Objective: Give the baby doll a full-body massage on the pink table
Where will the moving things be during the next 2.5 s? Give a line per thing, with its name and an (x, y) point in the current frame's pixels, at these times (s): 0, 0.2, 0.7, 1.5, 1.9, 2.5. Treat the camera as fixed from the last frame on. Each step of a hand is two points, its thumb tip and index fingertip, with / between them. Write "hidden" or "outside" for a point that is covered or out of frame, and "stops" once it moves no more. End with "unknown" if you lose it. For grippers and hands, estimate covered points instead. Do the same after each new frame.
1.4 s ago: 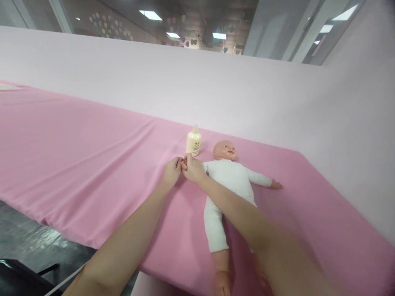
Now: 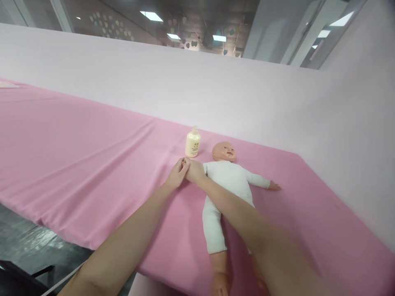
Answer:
left hand: (189, 163)/(190, 161) (190, 164)/(190, 161) (183, 158)/(187, 159) (168, 155)/(182, 157) (167, 155)/(183, 156) (171, 155)/(186, 158)
right hand: (183, 164)/(184, 164) (182, 163)/(183, 164) (183, 166)/(180, 158) (176, 170)/(176, 171) stops

